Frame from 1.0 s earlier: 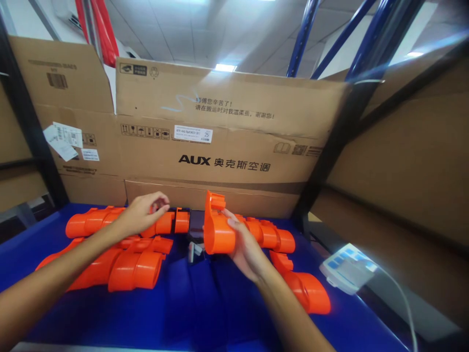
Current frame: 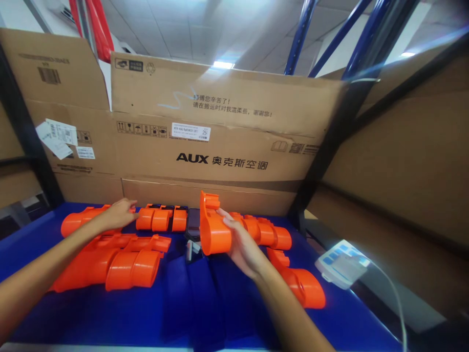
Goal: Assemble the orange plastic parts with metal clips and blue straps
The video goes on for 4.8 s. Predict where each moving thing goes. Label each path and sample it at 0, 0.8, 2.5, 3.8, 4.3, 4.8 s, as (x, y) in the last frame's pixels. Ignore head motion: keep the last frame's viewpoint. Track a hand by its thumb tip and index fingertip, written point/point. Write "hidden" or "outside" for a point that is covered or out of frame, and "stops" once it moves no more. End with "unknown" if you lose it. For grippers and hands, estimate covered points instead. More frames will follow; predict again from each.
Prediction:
orange plastic tape dispenser: (215, 229) (197, 238) hidden (195, 248) (198, 252) (196, 253)
thin metal blade clip: hidden hidden (218, 221) (216, 211) stops
right hand: (223, 216)/(216, 205) (213, 222)/(200, 220) (219, 218)/(220, 221) (222, 214)/(223, 215) stops

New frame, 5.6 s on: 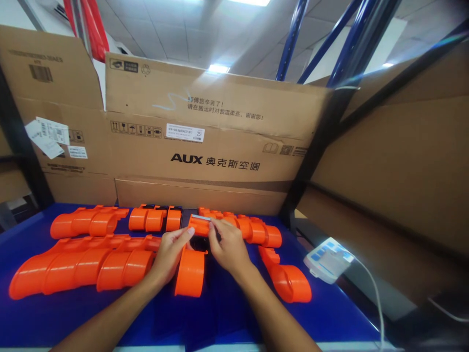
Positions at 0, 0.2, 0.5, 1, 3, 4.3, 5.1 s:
orange plastic tape dispenser: (191, 263) (191, 262) (188, 259) (188, 254) (180, 258) (190, 264) (191, 265)
thin metal blade clip: (201, 218) (200, 217) (198, 214) (191, 211) (186, 210) hidden hidden
dark blue plastic cover: hidden hidden hidden hidden (186, 215) (194, 220) (194, 221)
left hand: (193, 228)/(191, 243) (194, 227)/(192, 242) (188, 225)/(187, 242) (185, 221)/(186, 232) (182, 224)/(182, 228) (194, 228)/(190, 217) (194, 229)/(191, 219)
right hand: (211, 224)/(204, 224) (212, 225)/(206, 225) (227, 219)/(225, 223) (219, 238)/(225, 238) (202, 247)/(208, 244) (201, 232)/(207, 231) (206, 234)/(208, 237)

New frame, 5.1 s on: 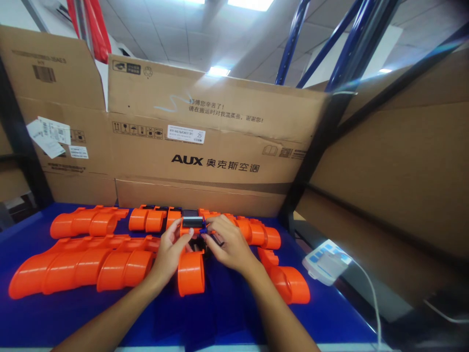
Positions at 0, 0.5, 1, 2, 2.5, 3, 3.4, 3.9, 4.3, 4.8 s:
orange plastic tape dispenser: (191, 266) (192, 265) (197, 273) (185, 269) (182, 265) (187, 267) (188, 265) (189, 264) (200, 253) (201, 251)
dark blue plastic cover: (193, 222) (193, 221) (204, 231) (189, 228) (175, 220) (183, 224) (182, 224) (183, 224) (188, 225) (189, 226)
left hand: (194, 230)/(191, 219) (194, 228)/(191, 219) (204, 244)/(205, 222) (191, 226)/(194, 222) (175, 219)/(182, 222) (182, 221)/(187, 220) (182, 221)/(188, 219) (182, 221)/(187, 219) (187, 224)/(184, 216) (186, 225)/(182, 213)
right hand: (206, 235)/(208, 238) (204, 234)/(208, 237) (210, 225)/(207, 217) (206, 223)/(200, 227) (196, 258)/(204, 261) (214, 225)/(218, 235) (206, 224)/(209, 231) (204, 228)/(208, 228) (203, 231)/(203, 220) (202, 232)/(202, 219)

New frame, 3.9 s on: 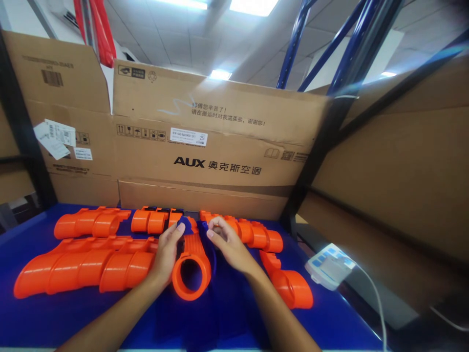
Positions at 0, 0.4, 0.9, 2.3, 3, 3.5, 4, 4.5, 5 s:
orange plastic tape dispenser: (191, 266) (202, 256) (204, 253) (185, 232) (202, 241) (198, 237) (116, 204) (122, 212) (123, 221)
dark blue plastic cover: (185, 226) (191, 227) (191, 228) (198, 238) (209, 206) (207, 211) (133, 198) hidden hidden
left hand: (184, 223)/(189, 221) (189, 226)/(186, 218) (189, 227)/(184, 215) (190, 231)/(179, 217) (205, 258)/(203, 232) (195, 250)/(201, 225) (121, 213)/(122, 190) (126, 221)/(131, 201) (105, 220)/(116, 203)
right hand: (206, 230)/(210, 230) (205, 233)/(205, 222) (204, 234)/(204, 222) (198, 250)/(198, 221) (219, 220)/(214, 239) (225, 216)/(211, 232) (228, 214)/(208, 228) (231, 216)/(208, 228) (232, 216)/(209, 228)

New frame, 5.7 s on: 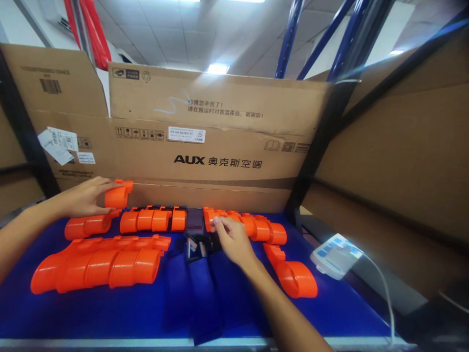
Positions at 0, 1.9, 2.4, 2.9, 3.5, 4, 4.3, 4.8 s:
orange plastic tape dispenser: (117, 197) (181, 245) hidden hidden (185, 250) (190, 257) stops
left hand: (114, 207)/(122, 185) (179, 213)/(187, 229) unknown
right hand: (215, 217)/(212, 231) (206, 252)/(205, 242) (204, 250)/(204, 250) (205, 248)/(205, 251) (206, 238)/(206, 241) (221, 214)/(220, 214) stops

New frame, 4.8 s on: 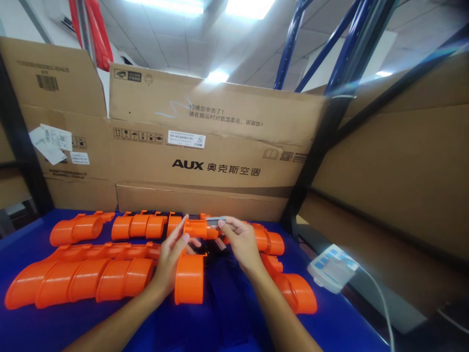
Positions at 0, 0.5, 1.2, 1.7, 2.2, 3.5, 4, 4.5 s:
orange plastic tape dispenser: (190, 269) (190, 268) (192, 269) (195, 274) (182, 264) stops
thin metal blade clip: (215, 222) (215, 221) (207, 223) (202, 225) (190, 217) stops
right hand: (219, 220)/(216, 220) (219, 220)/(215, 220) (214, 226)/(208, 228) (215, 238)/(206, 226) (207, 259)/(200, 244) (207, 260)/(202, 252) (208, 261)/(200, 253) (202, 260)/(203, 251)

